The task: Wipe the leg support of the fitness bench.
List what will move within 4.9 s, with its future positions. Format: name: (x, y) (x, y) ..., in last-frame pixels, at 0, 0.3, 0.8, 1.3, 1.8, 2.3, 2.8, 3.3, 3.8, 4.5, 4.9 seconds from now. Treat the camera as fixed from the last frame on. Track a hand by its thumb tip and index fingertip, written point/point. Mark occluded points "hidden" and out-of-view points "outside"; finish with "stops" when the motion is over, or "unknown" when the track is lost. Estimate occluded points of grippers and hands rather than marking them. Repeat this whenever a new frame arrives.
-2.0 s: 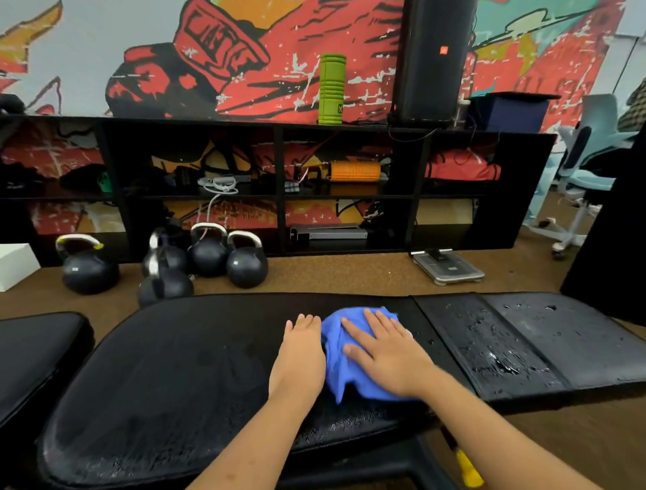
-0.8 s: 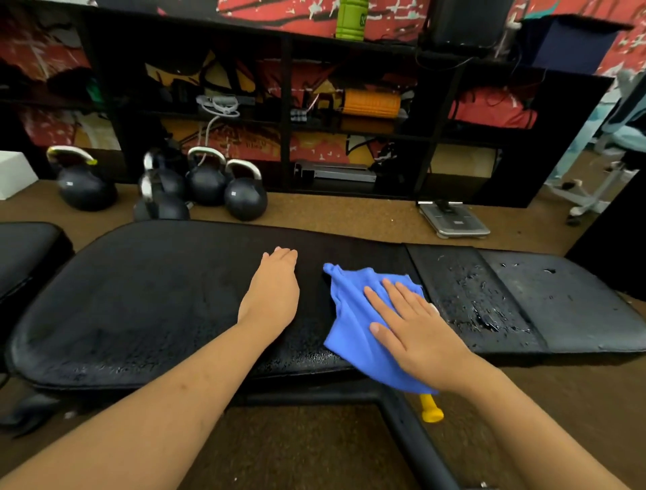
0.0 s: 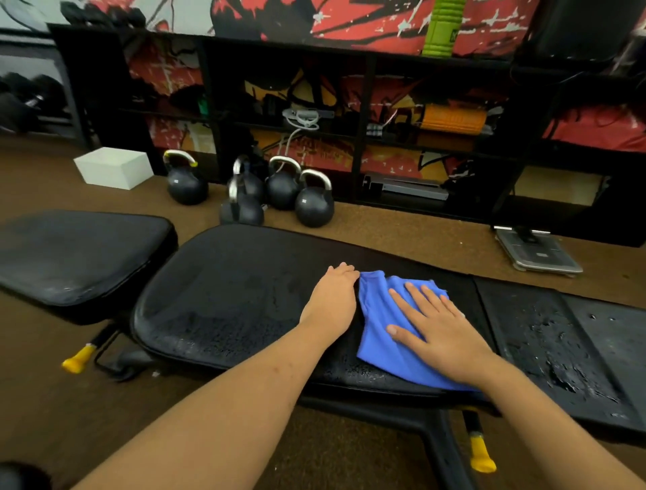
blue cleaning cloth: (406, 328) (396, 311) (176, 326) (395, 355) (411, 354) (413, 292) (424, 272) (410, 276) (423, 249) (438, 250) (419, 295)
left hand: (344, 282)/(353, 266) (300, 239)/(308, 231) (244, 241)/(245, 240) (220, 255)/(224, 252) (383, 299)/(385, 277) (395, 222)/(392, 229) (433, 222)/(376, 229) (389, 205)/(385, 208) (411, 177)/(395, 158) (390, 219)/(394, 224) (378, 262)/(379, 248)
right hand: (395, 327)/(394, 287) (382, 307)/(395, 272) (157, 308)/(191, 274) (381, 344)/(387, 310) (428, 314)/(418, 305) (448, 248)/(446, 238) (478, 237)/(469, 222) (451, 223)/(447, 217) (489, 170)/(490, 162) (507, 218)/(495, 213) (435, 299)/(435, 287)

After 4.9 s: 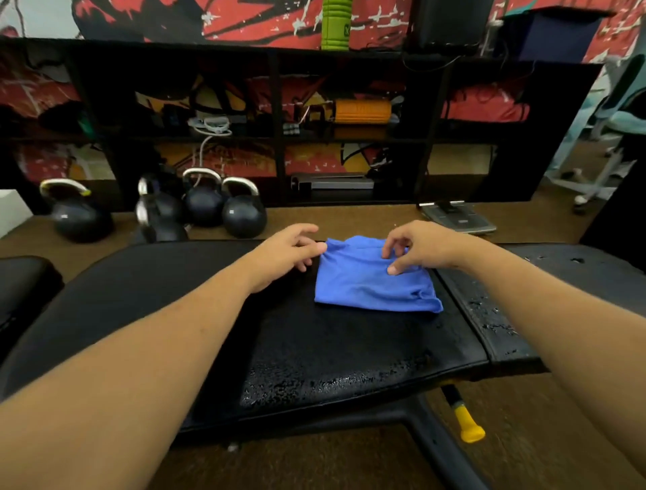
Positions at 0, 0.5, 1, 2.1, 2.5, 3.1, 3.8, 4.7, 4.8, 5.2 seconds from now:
blue cleaning cloth: (373, 276) (372, 278) (387, 283) (384, 287) (392, 287) (374, 255) (378, 258) (382, 246) (327, 246) (170, 336)
left hand: (323, 251)/(320, 236) (333, 258)/(335, 242) (342, 276)/(324, 285) (364, 258)/(354, 250) (374, 273)/(380, 265) (286, 258)/(298, 244) (140, 206)/(154, 207) (156, 276)/(173, 257) (155, 274)/(173, 258) (170, 263)/(160, 269)
right hand: (390, 276)/(387, 263) (381, 279)/(387, 271) (425, 302)/(413, 303) (394, 272)/(393, 253) (418, 284)/(399, 278) (374, 269)/(374, 240) (388, 270)/(381, 255) (387, 255)/(381, 241) (329, 256)/(317, 249) (183, 355)/(174, 317)

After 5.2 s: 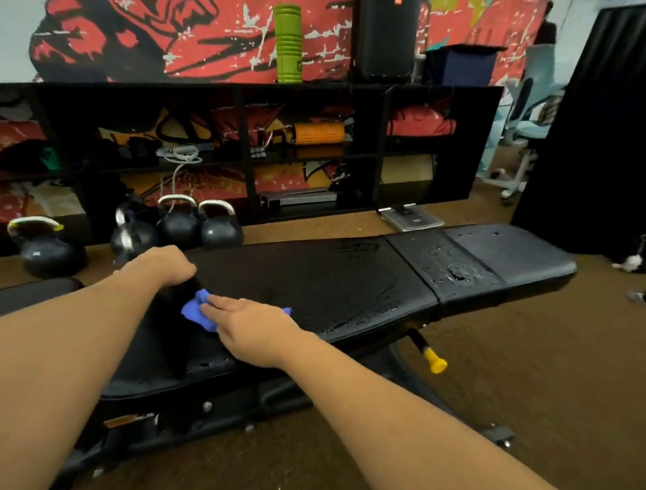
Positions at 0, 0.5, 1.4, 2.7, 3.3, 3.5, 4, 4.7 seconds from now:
blue cleaning cloth: (212, 313) (384, 250) (401, 262) (416, 254) (397, 257) (415, 268) (403, 258) (414, 260)
left hand: (189, 268)/(177, 276) (350, 252)/(351, 242) (354, 237)/(353, 235) (383, 246)/(373, 234) (385, 245)/(374, 234) stops
right hand: (225, 324)/(211, 301) (393, 260)/(384, 245) (396, 266)/(391, 240) (417, 263)/(409, 252) (392, 243)/(390, 228) (409, 257)/(407, 249) (398, 249)/(396, 240) (408, 248)/(405, 237)

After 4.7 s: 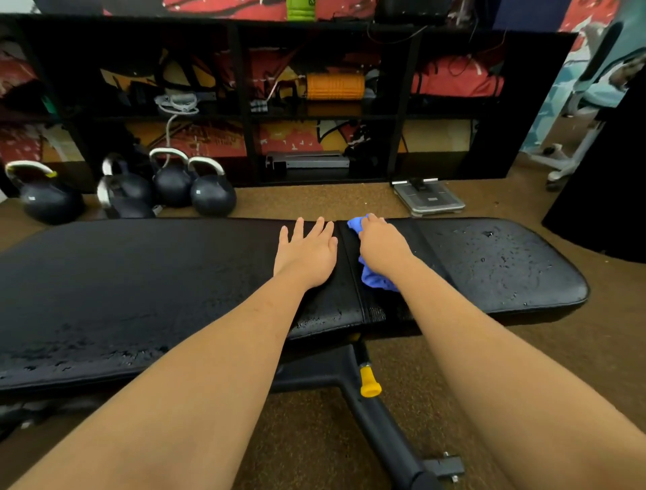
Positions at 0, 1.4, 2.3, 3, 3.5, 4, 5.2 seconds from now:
blue cleaning cloth: (370, 258) (401, 299) (398, 254) (405, 283) (414, 299) (395, 246) (421, 306)
left hand: (332, 237)/(329, 218) (358, 245)/(355, 224) (368, 256)/(366, 233) (368, 255)/(366, 232) (368, 254)/(365, 232) (367, 254)/(365, 232) (323, 225)/(333, 223)
right hand: (363, 242)/(367, 227) (389, 262)/(389, 247) (392, 228)/(393, 221) (392, 257)/(397, 231) (405, 263)/(402, 236) (387, 231)/(386, 218) (424, 291)/(413, 269)

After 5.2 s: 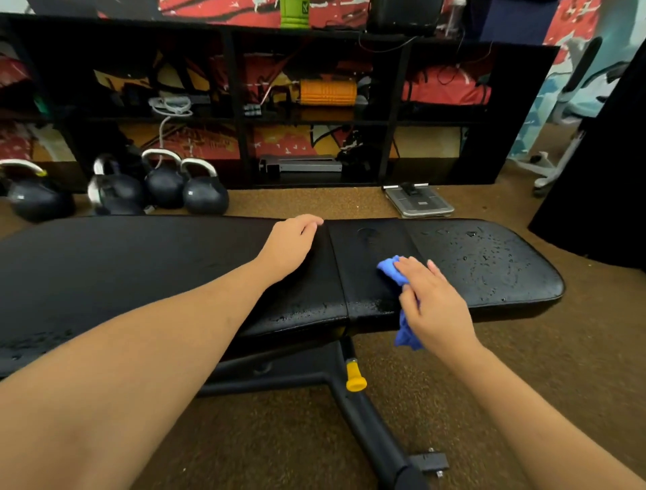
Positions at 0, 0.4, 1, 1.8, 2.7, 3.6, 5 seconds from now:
blue cleaning cloth: (404, 301) (245, 322) (422, 307) (391, 317) (408, 295) (407, 249) (441, 278)
left hand: (311, 222)/(321, 221) (273, 190)/(283, 186) (288, 226)/(293, 227) (359, 237)/(354, 231) (362, 232)/(356, 220) stops
right hand: (407, 286)/(397, 266) (210, 327)/(214, 303) (414, 282)/(405, 254) (380, 286)/(382, 258) (404, 257)/(399, 247) (408, 225)/(399, 224) (424, 243)/(418, 234)

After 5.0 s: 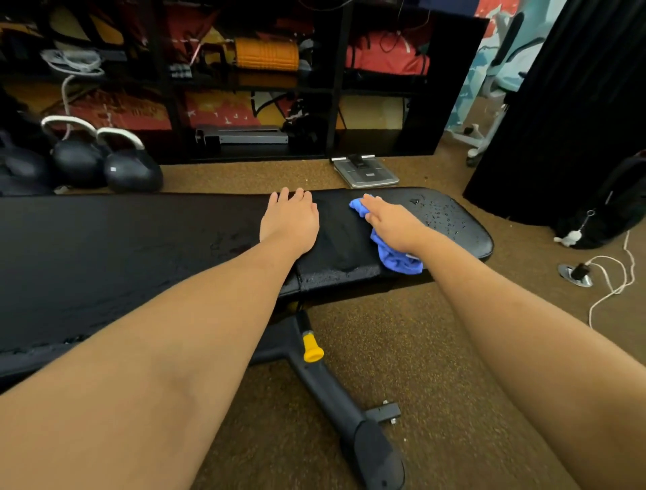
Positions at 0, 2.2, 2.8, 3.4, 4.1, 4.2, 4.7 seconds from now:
blue cleaning cloth: (389, 245) (392, 259) (389, 229) (383, 211) (392, 218) (409, 244) (374, 207)
left hand: (310, 204)/(304, 192) (343, 210)/(334, 192) stops
right hand: (372, 211)/(366, 202) (399, 248)/(388, 229) (393, 221)/(383, 220) (380, 205)/(380, 198) (390, 212)/(387, 198) (410, 233)/(399, 221) (370, 201)/(369, 198)

